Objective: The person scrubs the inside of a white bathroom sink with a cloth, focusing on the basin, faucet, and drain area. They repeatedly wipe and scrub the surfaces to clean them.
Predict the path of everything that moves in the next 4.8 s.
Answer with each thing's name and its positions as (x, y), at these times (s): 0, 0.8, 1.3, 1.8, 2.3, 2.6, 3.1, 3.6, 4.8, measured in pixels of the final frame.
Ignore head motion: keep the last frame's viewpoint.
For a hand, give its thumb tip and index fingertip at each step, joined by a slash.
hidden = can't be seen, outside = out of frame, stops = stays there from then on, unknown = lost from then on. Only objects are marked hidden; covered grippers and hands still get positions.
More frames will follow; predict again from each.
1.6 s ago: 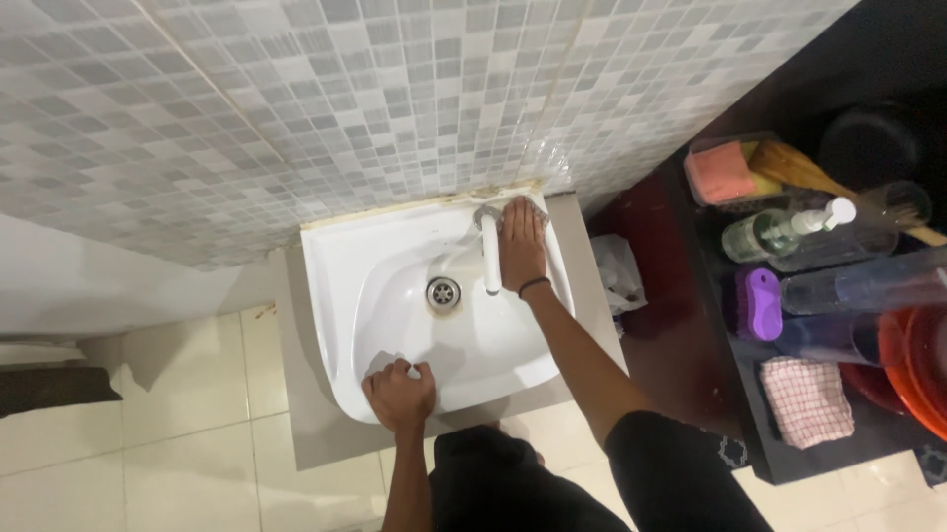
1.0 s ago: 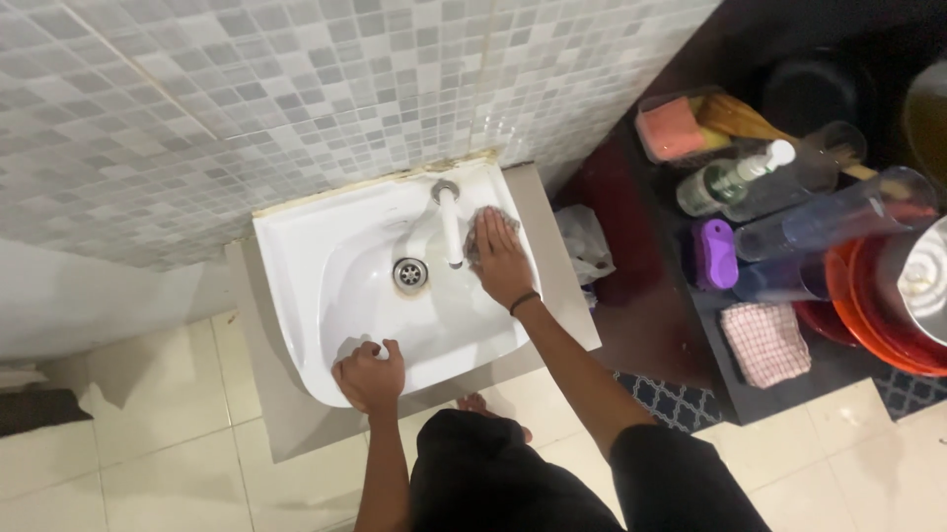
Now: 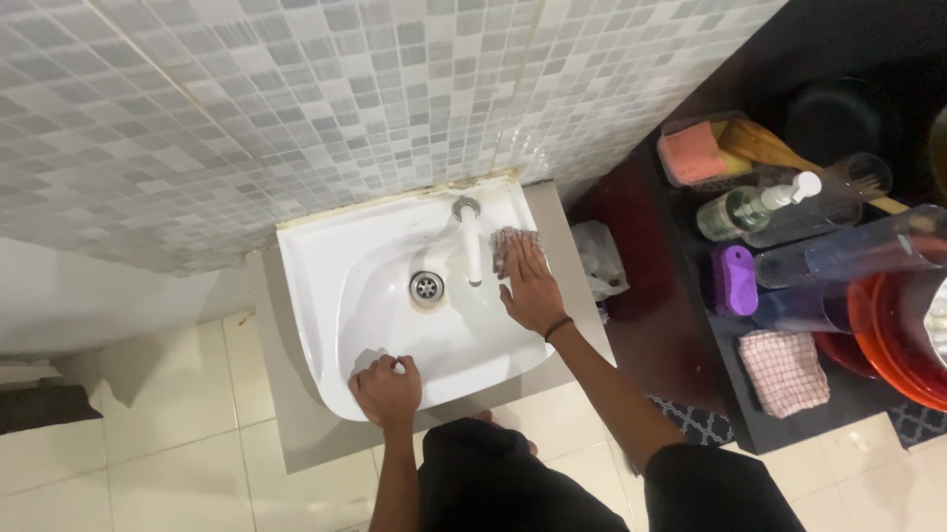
small grey checked cleaning cloth: (512, 248) (503, 230) (502, 228) (523, 284) (511, 256) (545, 313) (529, 233) (509, 190) (490, 199)
left hand: (398, 357)/(395, 366) (400, 357)/(396, 364) (398, 357)/(396, 366) (397, 354)/(394, 363) (396, 356)/(393, 364) (398, 357)/(389, 355) (398, 357)/(374, 337) (395, 354)/(373, 337) (397, 353)/(385, 352)
right hand: (503, 285)/(512, 241) (498, 257)/(498, 221) (499, 251)/(492, 217) (523, 303)/(516, 273) (515, 276)/(502, 248) (534, 341)/(554, 305) (526, 235)/(537, 207) (515, 202)/(514, 171) (482, 224)/(480, 188)

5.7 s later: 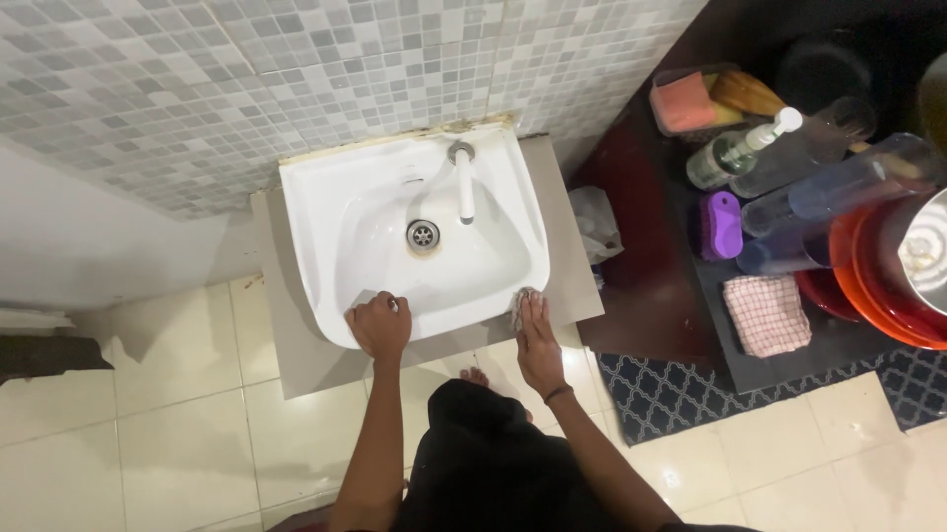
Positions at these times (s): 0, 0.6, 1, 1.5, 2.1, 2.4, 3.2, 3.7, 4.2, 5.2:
small grey checked cleaning cloth: (524, 307) (539, 261) (531, 204) (514, 147) (515, 150) (538, 225) (527, 202) (509, 130) (518, 157) (543, 205)
right hand: (521, 331)/(524, 296) (531, 271)/(555, 239) (523, 212)/(538, 193) (501, 153)/(513, 152) (505, 165)/(525, 131) (527, 236)/(551, 202) (521, 208)/(530, 208) (497, 134)/(505, 146) (513, 161)/(526, 161) (532, 212)/(552, 193)

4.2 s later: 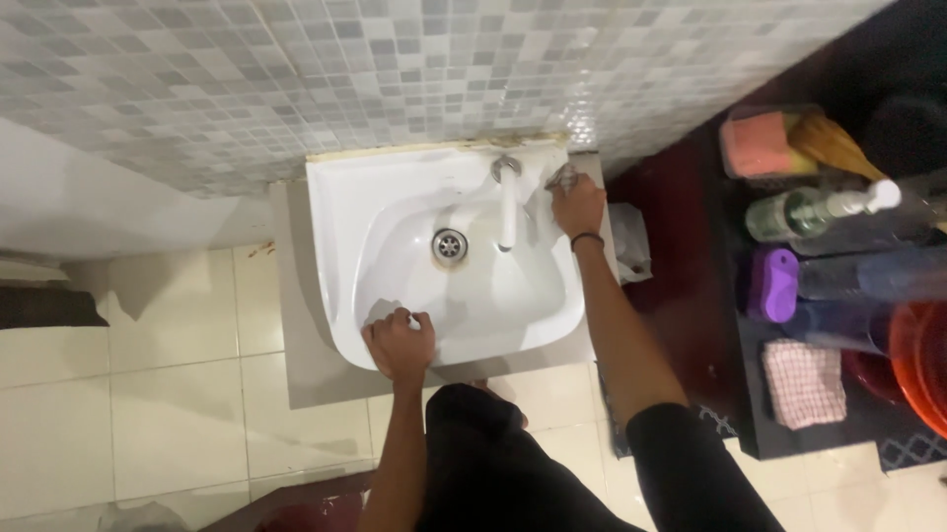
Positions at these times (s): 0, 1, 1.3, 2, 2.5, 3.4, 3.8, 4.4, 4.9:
small grey checked cleaning cloth: (562, 180) (589, 247) (539, 204) (530, 181) (552, 320) (555, 209) (543, 163) (568, 270) (557, 314)
left hand: (415, 315)/(411, 323) (418, 317)/(412, 325) (417, 313)/(412, 321) (418, 313)/(412, 321) (414, 318)/(410, 326) (416, 314)/(411, 323) (415, 311)/(410, 321) (424, 316)/(413, 323) (403, 375)/(409, 356)
right hand: (556, 185)/(570, 185) (575, 253)/(601, 235) (534, 236)/(547, 206) (528, 209)/(527, 174) (546, 348)/(560, 312) (555, 208)/(565, 208) (543, 163)/(553, 159) (571, 269)/(578, 263) (542, 318)/(584, 312)

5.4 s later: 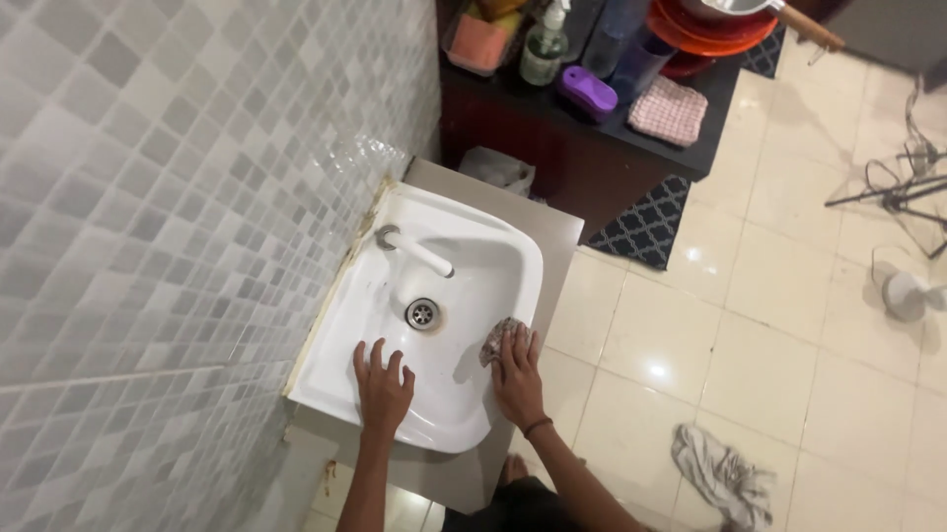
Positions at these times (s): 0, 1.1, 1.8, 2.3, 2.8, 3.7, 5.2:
small grey checked cleaning cloth: (502, 341) (522, 303) (535, 283) (511, 232) (463, 209) (458, 199) (516, 326)
left hand: (406, 367)/(401, 353) (390, 331)/(374, 294) (384, 318)/(372, 286) (392, 315)/(372, 286) (396, 316)/(375, 285) (395, 319)/(369, 285) (389, 330)/(365, 295)
right hand: (495, 362)/(508, 330) (515, 319)/(530, 295) (529, 298)/(548, 277) (508, 241)/(519, 217) (471, 217)/(467, 203) (471, 210)/(468, 196) (508, 336)/(536, 321)

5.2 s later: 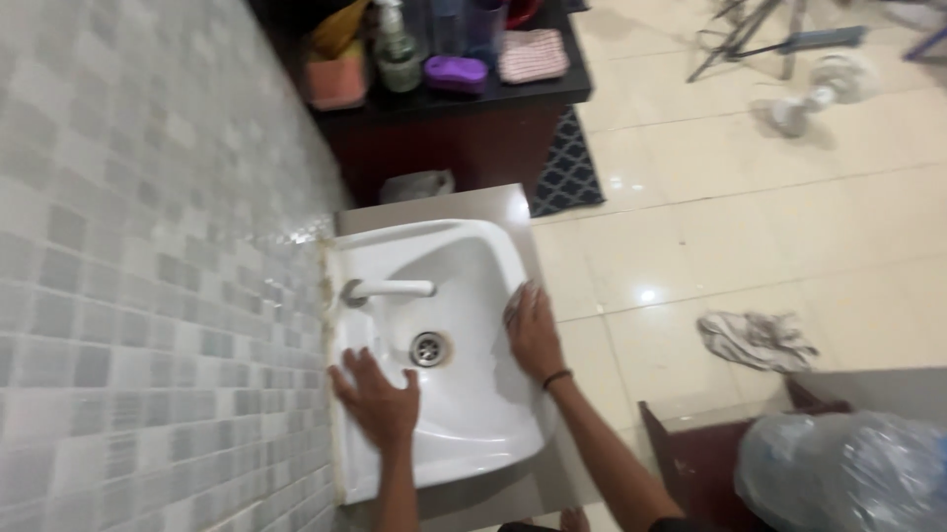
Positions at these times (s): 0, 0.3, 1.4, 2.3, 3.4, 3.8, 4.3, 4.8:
small grey checked cleaning cloth: (516, 303) (493, 242) (512, 274) (551, 404) (530, 347) (511, 247) (545, 417) (521, 264)
right hand: (514, 317)/(531, 288) (489, 249)/(504, 219) (505, 270)/(518, 247) (554, 417)/(555, 386) (530, 358)/(532, 329) (508, 257)/(517, 232) (550, 421)/(547, 399) (524, 262)/(522, 245)

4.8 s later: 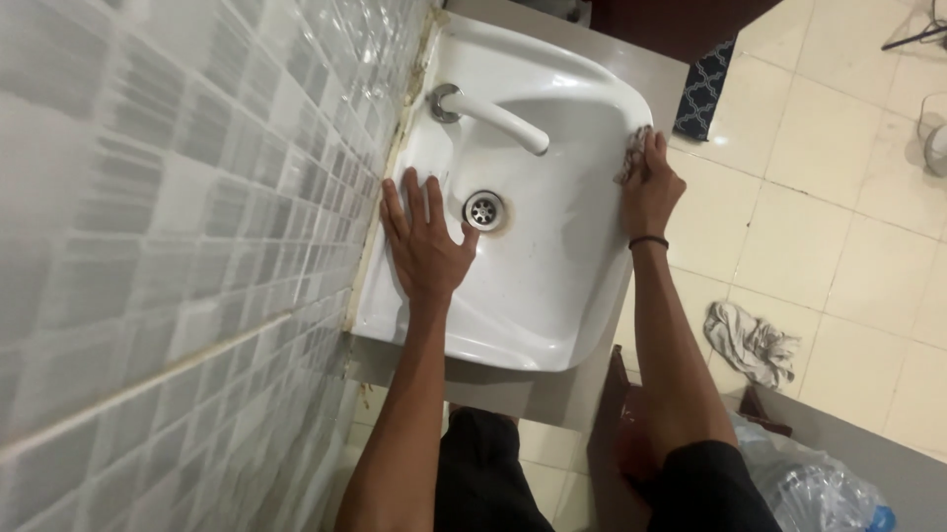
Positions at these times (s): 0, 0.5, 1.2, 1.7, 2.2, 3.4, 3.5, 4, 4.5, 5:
small grey checked cleaning cloth: (636, 154) (573, 348) (630, 170) (596, 261) (510, 360) (407, 258) (407, 254) (381, 316) (416, 267) (442, 149)
left hand: (461, 222)/(429, 177) (460, 220)/(429, 177) (459, 224)/(429, 177) (458, 221)/(419, 176) (419, 285)/(406, 251) (421, 400)/(416, 371) (422, 400)/(418, 368) (406, 368)/(401, 363) (456, 301)/(439, 257) (471, 186)/(476, 137)
right hand: (642, 154)/(650, 131) (573, 354)/(582, 329) (637, 176)/(641, 153) (597, 261)/(609, 239) (504, 379)/(504, 350) (378, 292)/(414, 229) (374, 297)/(413, 225) (413, 306)/(432, 266) (612, 277)/(649, 270) (615, 257)/(645, 257)

